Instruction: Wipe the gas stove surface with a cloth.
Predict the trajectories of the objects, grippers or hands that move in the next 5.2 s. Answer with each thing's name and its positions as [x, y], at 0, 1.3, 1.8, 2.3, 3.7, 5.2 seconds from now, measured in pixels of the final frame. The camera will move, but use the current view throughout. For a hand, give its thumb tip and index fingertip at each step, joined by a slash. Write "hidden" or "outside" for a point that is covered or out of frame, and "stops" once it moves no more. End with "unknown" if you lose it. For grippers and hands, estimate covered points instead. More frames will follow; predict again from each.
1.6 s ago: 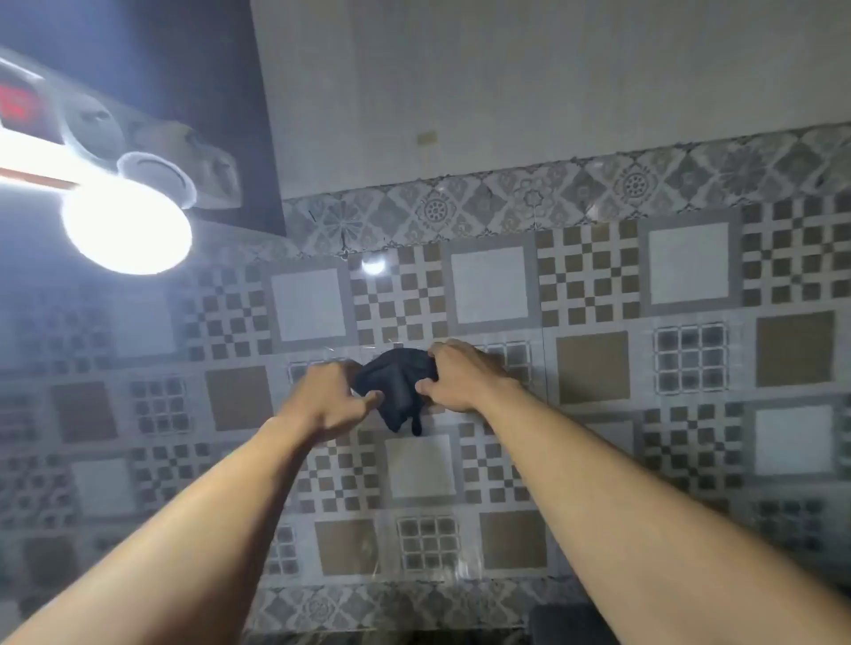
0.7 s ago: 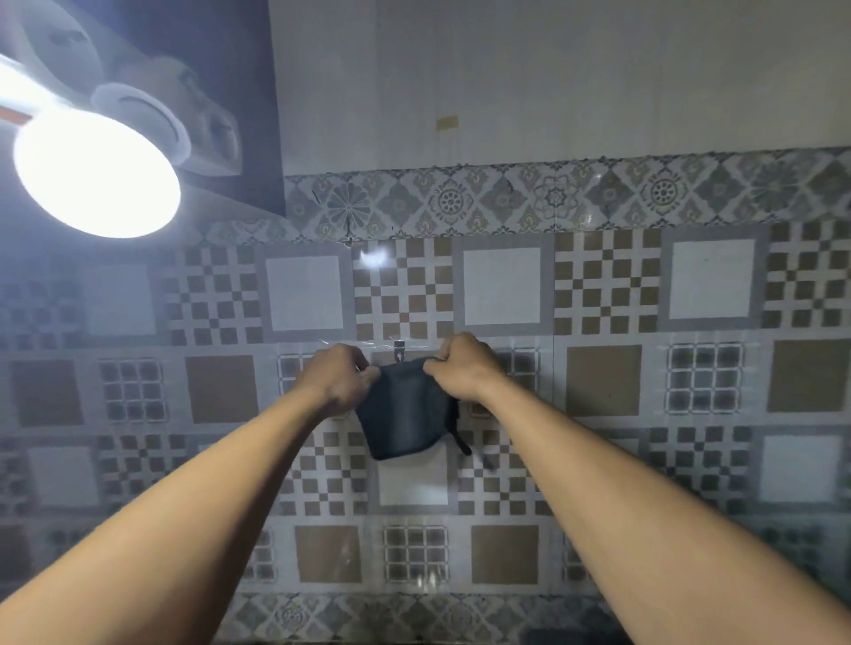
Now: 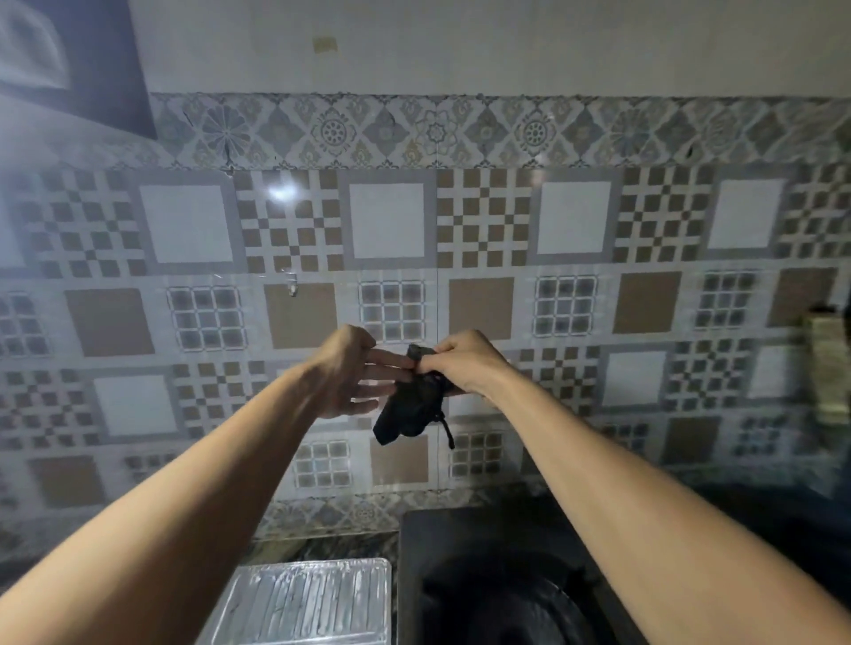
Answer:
dark gray cloth with red trim: [412, 402] [453, 536] [527, 522] [543, 530] [678, 583] outside
left hand: [375, 351]/[412, 371] [417, 535]/[412, 504] [458, 513]/[447, 504] [506, 525]/[485, 502] [510, 534]/[497, 510] [510, 530]/[491, 513]
right hand: [413, 371]/[426, 371] [450, 528]/[444, 497] [523, 517]/[515, 490] [524, 508]/[515, 493] [666, 576]/[666, 543] outside

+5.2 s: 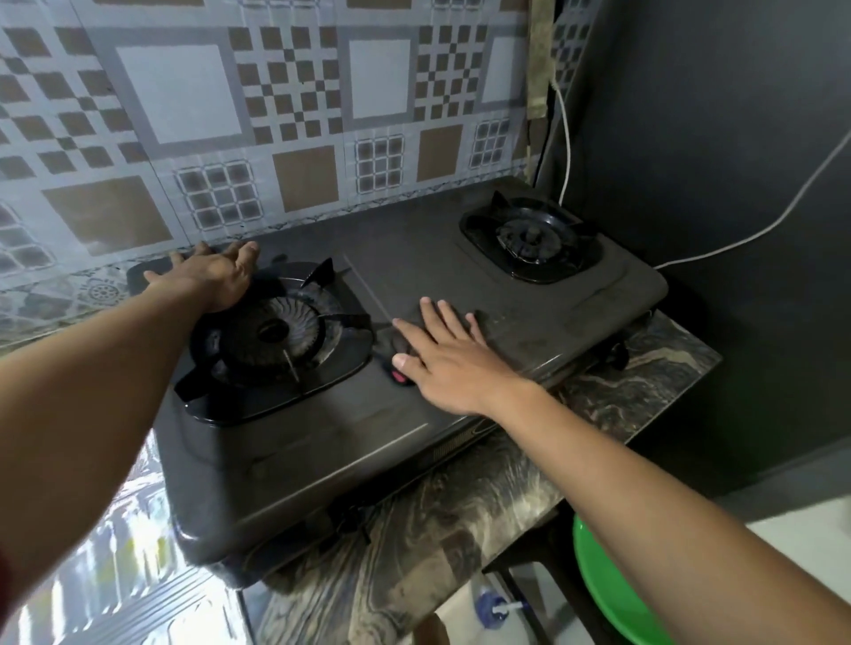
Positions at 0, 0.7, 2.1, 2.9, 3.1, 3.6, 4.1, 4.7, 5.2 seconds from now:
dark gray cloth with red trim: [406, 354] [490, 328] [464, 180] [514, 171] [518, 176] [442, 197] [427, 229] [446, 279] [489, 306]
left hand: [256, 247]/[243, 243] [404, 248]/[389, 224] [426, 237]/[384, 212] [424, 234]/[383, 211] [422, 234]/[383, 210] [430, 235]/[364, 218] [409, 260]/[358, 228] [379, 273]/[355, 252] [421, 310]/[405, 282]
right hand: [401, 350]/[400, 313] [500, 328]/[482, 297] [426, 186]/[453, 170] [461, 165]/[507, 164] [461, 163]/[509, 167] [414, 190]/[429, 181] [413, 228]/[398, 206] [423, 283]/[407, 260] [463, 317]/[454, 286]

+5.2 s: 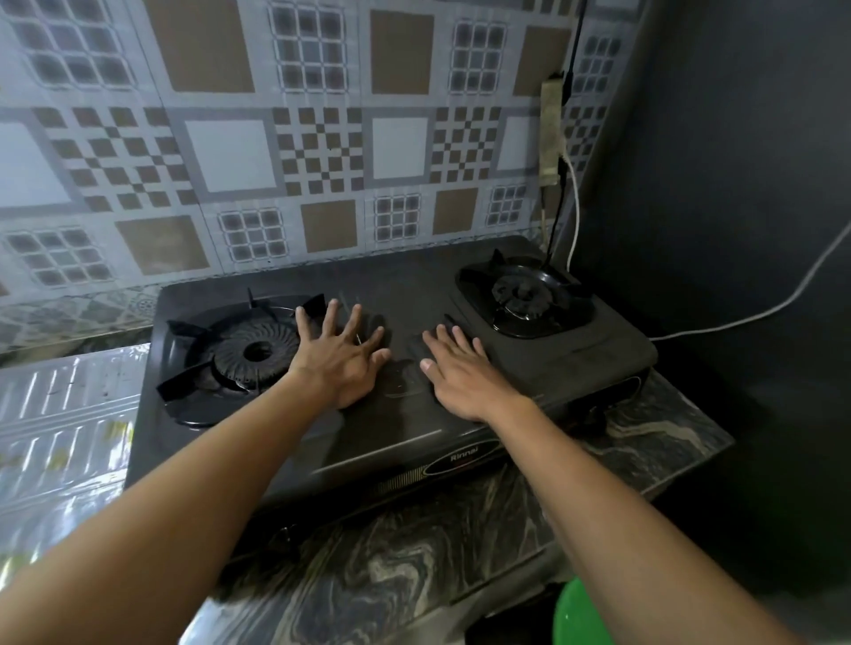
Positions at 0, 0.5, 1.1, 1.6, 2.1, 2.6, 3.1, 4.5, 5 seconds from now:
dark gray cloth with red trim: [456, 351] [533, 370] [606, 330] [535, 367] [431, 385] [415, 391] [364, 416] [256, 449] [197, 476]
left hand: [387, 347]/[382, 321] [424, 373]/[409, 330] [427, 375]/[411, 330] [416, 373]/[396, 328] [304, 388]/[289, 342] [321, 369]/[327, 330] [316, 368]/[325, 332] [190, 406]/[184, 344] [178, 417]/[187, 347]
right hand: [427, 358]/[428, 329] [505, 363]/[506, 338] [597, 329]/[602, 315] [514, 370]/[514, 344] [398, 399]/[404, 362] [388, 407]/[387, 372] [350, 435]/[341, 397] [233, 484]/[227, 432] [188, 523]/[174, 468]

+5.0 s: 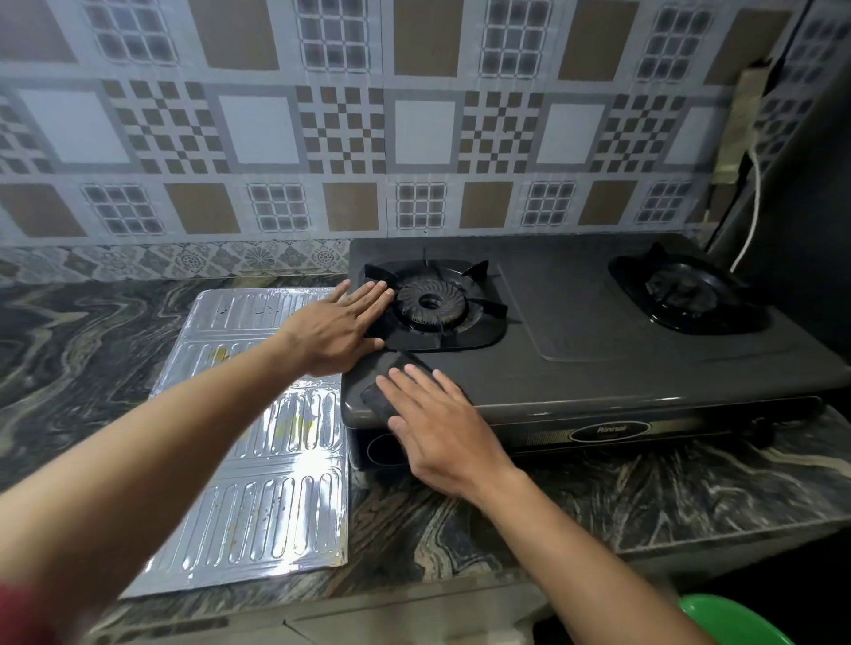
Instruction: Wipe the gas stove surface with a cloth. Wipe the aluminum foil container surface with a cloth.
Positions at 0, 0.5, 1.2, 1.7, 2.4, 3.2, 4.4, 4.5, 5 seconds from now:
dark gray cloth with red trim: [402, 383] [442, 378] [428, 374] [455, 392] [402, 354] [195, 292] [245, 305] [246, 306] [262, 307]
left hand: [386, 335]/[390, 284] [386, 336]/[389, 286] [386, 338]/[389, 287] [386, 335]/[392, 287] [379, 308]/[378, 298] [162, 255]/[173, 236] [191, 317]/[203, 289] stops
right hand: [395, 416]/[384, 373] [420, 400]/[414, 358] [400, 395]/[399, 358] [464, 375]/[441, 352] [408, 346]/[382, 302] [207, 268]/[198, 238] [211, 305]/[224, 288] [212, 304]/[224, 286] [223, 298]/[250, 288]

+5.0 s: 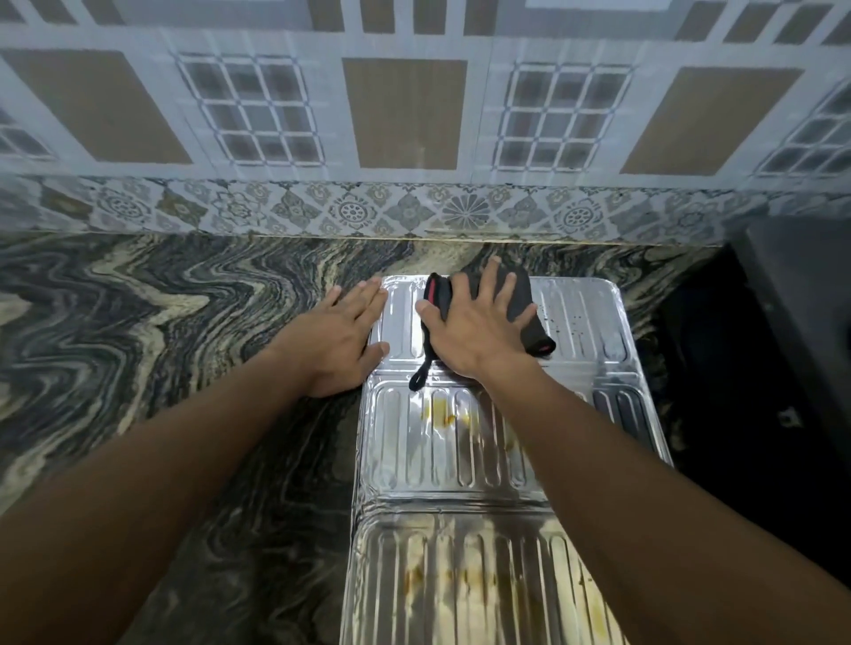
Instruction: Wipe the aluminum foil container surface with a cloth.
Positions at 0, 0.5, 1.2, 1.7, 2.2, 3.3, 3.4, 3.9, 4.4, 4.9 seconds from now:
dark gray cloth with red trim: [484, 314] [518, 320] [579, 363] [584, 386] [445, 318] [580, 427] [568, 427] [465, 432] [601, 436] [590, 412]
left hand: [389, 340]/[383, 282] [387, 343]/[383, 284] [389, 342]/[383, 288] [396, 439]/[388, 330] [399, 432]/[384, 325] [396, 520]/[379, 370] [396, 519]/[380, 370] [395, 519]/[377, 369] [401, 519]/[380, 367] [408, 596]/[379, 425]
right hand: [426, 298]/[454, 271] [468, 317]/[474, 280] [531, 348]/[560, 318] [534, 367]/[571, 335] [407, 327]/[416, 287] [522, 412]/[578, 375] [510, 415]/[553, 376] [433, 463]/[420, 403] [543, 431]/[600, 388] [569, 423]/[562, 373]

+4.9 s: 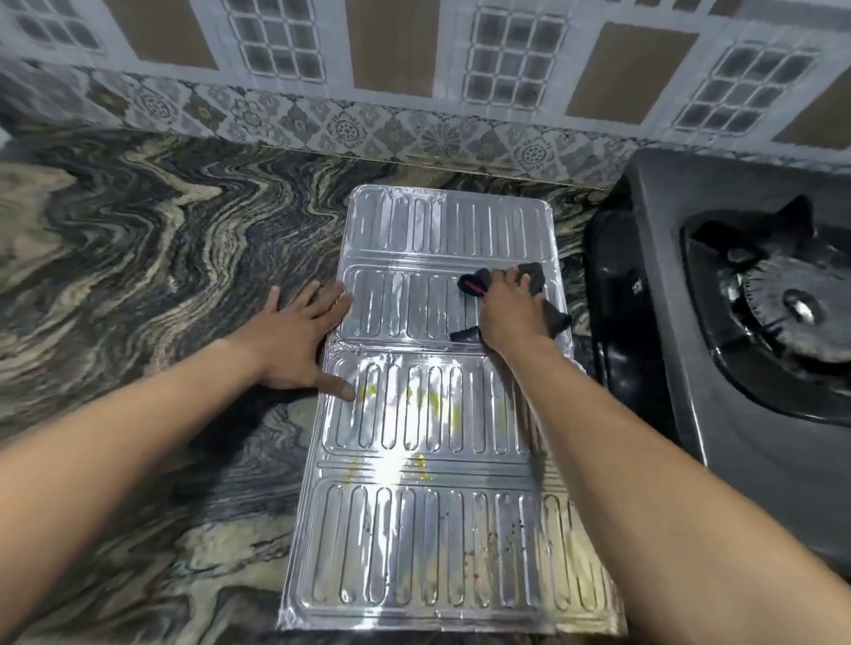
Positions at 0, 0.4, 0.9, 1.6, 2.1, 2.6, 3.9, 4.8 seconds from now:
dark gray cloth with red trim: [516, 301] [493, 340] [505, 374] [412, 401] [535, 419] [507, 412] [514, 446] [542, 474]
left hand: [356, 395]/[350, 291] [354, 397]/[351, 292] [339, 432]/[350, 314] [332, 441]/[350, 313] [336, 437]/[353, 314] [335, 471]/[344, 348] [334, 469]/[343, 345] [309, 558]/[335, 394]
right hand: [497, 306]/[499, 271] [483, 339]/[476, 329] [475, 364]/[513, 332] [375, 400]/[391, 351] [510, 408]/[538, 371] [467, 404]/[492, 358] [478, 428]/[480, 385] [505, 452]/[524, 409]

